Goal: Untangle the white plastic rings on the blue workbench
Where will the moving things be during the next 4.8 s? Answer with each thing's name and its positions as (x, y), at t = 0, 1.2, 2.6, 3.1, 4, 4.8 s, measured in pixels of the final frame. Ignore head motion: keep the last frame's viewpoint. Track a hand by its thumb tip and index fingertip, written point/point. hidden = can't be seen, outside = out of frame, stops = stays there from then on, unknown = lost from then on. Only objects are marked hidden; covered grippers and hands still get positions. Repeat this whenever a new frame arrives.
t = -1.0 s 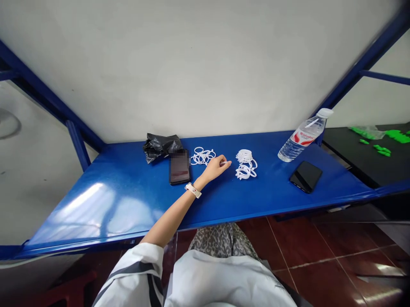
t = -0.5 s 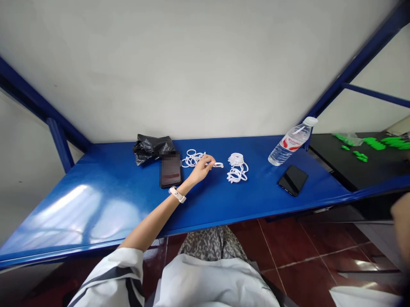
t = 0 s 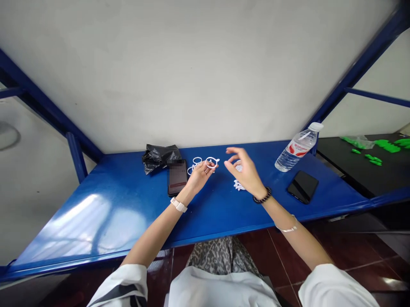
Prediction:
white plastic ring: (211, 163) (221, 182) (242, 179) hidden hidden hidden
white plastic ring: hidden hidden (212, 174) (223, 187) (218, 177) (221, 182)
left hand: (210, 161)/(208, 165) (221, 178)/(215, 190) (215, 176)/(213, 180) (225, 181)/(221, 189) (220, 177)/(221, 171) (226, 185)/(221, 180)
right hand: (221, 163)/(220, 155) (222, 177)/(225, 186) (238, 177)/(238, 182) (221, 183)/(224, 186) (228, 177)/(231, 183) (220, 184)/(226, 187)

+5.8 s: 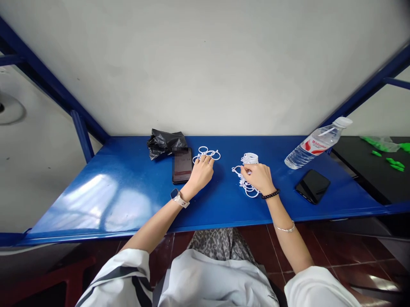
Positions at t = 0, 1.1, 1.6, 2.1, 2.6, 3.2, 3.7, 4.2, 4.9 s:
white plastic ring: hidden (229, 177) (229, 179) (230, 179) (246, 174) hidden hidden hidden hidden
white plastic ring: hidden (206, 168) (206, 168) (206, 168) (218, 170) (230, 171) (230, 182) (232, 180) (243, 172)
white plastic ring: (197, 159) (197, 159) (197, 159) (197, 159) (197, 159) (197, 159) (197, 159) (197, 159) (207, 159)
left hand: (209, 166)/(213, 165) (231, 175)/(226, 173) (232, 175)/(224, 186) (228, 174)/(217, 184) (215, 171)/(211, 169) (232, 175)/(228, 176) (233, 176)/(229, 186) (232, 179)/(225, 188) (207, 164)/(206, 162)
right hand: (242, 166)/(246, 176) (228, 173)/(229, 177) (230, 178)/(231, 186) (239, 177)/(240, 185) (242, 171)/(243, 177) (233, 169)/(230, 165) (228, 178)/(230, 177) (235, 178)/(236, 187) (238, 168)/(242, 175)

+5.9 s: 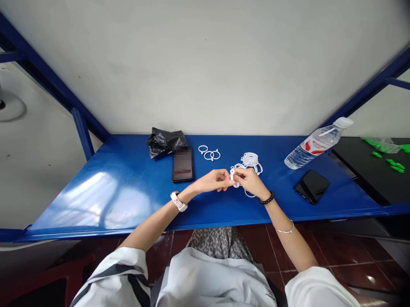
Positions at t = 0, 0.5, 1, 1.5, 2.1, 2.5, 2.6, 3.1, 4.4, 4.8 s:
white plastic ring: (233, 178) (232, 177) (235, 170) (248, 169) hidden hidden hidden hidden hidden hidden
white plastic ring: (209, 155) (209, 155) (209, 155) (210, 162) (233, 176) (234, 180) (234, 180) (233, 172) hidden hidden
white plastic ring: (215, 155) (215, 155) (215, 155) (215, 155) (215, 155) (215, 155) (215, 155) (215, 155) (222, 172) (223, 166)
left hand: (237, 182)/(228, 182) (234, 176)/(228, 183) (231, 170)/(230, 175) (208, 165)/(212, 165) (233, 173)/(228, 180) (234, 177)/(223, 185) (234, 178)/(222, 185) (229, 168)/(223, 180) (225, 165)/(221, 174) (221, 159)/(216, 171)
right hand: (229, 174)/(235, 182) (232, 171)/(236, 181) (240, 162)/(237, 170) (248, 168)/(247, 169) (229, 175)/(231, 181) (234, 180)/(232, 185) (235, 179)/(234, 185) (241, 171)/(239, 181) (221, 163)/(225, 173) (225, 160)/(232, 174)

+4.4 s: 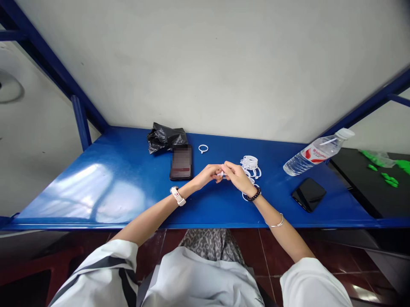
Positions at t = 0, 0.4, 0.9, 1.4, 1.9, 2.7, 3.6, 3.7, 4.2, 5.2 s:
white plastic ring: (222, 173) (223, 168) (249, 162) hidden hidden hidden hidden hidden hidden hidden
white plastic ring: (203, 148) (203, 148) (203, 149) (222, 174) (223, 174) (220, 171) (222, 169) (223, 169) (225, 175) (227, 168)
left hand: (225, 166)/(220, 175) (221, 160)/(216, 172) (201, 159)/(207, 150) (218, 174)/(222, 177) (227, 174)/(224, 171) (225, 174)/(221, 168) (218, 173)/(215, 169) (219, 171)/(218, 167) (230, 171)/(223, 180) (225, 169)/(226, 170)
right hand: (221, 164)/(224, 174) (225, 162)/(231, 176) (248, 155)/(249, 169) (227, 173)/(225, 174) (224, 175)/(225, 177) (223, 173)/(223, 175) (227, 174)/(226, 176) (227, 172)/(226, 175) (223, 170)/(229, 181) (231, 166)/(229, 171)

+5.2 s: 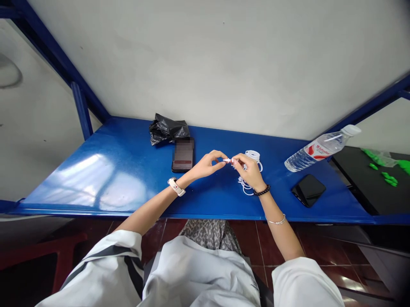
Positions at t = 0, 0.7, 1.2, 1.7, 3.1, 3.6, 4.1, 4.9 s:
white plastic ring: (229, 161) (253, 162) hidden hidden hidden hidden hidden hidden
white plastic ring: hidden hidden hidden (232, 156) (221, 157) (222, 156) (220, 159) (221, 156)
left hand: (227, 162)/(228, 163) (215, 163)/(214, 167) (215, 164)/(214, 168) (215, 164)/(213, 168) (219, 161)/(221, 162) (227, 164)/(225, 151) (227, 164)/(223, 156) (226, 155)/(225, 158)
right hand: (233, 160)/(231, 164) (250, 162)/(252, 169) (254, 157)/(254, 161) (249, 157)/(246, 155) (227, 159)/(224, 158) (231, 156)/(227, 155) (231, 157)/(225, 157) (222, 164)/(224, 166)

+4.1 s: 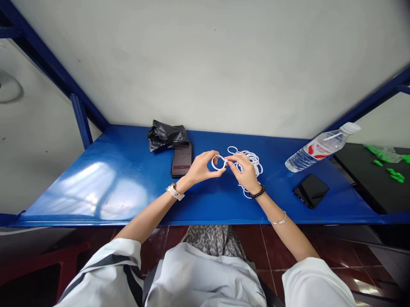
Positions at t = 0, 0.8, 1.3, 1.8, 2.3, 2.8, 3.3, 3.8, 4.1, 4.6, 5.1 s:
left hand: (225, 167)/(221, 160) (224, 159)/(224, 162) (224, 158)/(220, 163) (225, 163)/(220, 167) (226, 168)/(222, 164) (222, 165)/(221, 157) (221, 166)/(221, 157) (221, 165)/(222, 159) (222, 167)/(222, 158) stops
right hand: (229, 161)/(223, 161) (220, 167)/(222, 169) (219, 168)/(221, 169) (227, 161)/(225, 164) stops

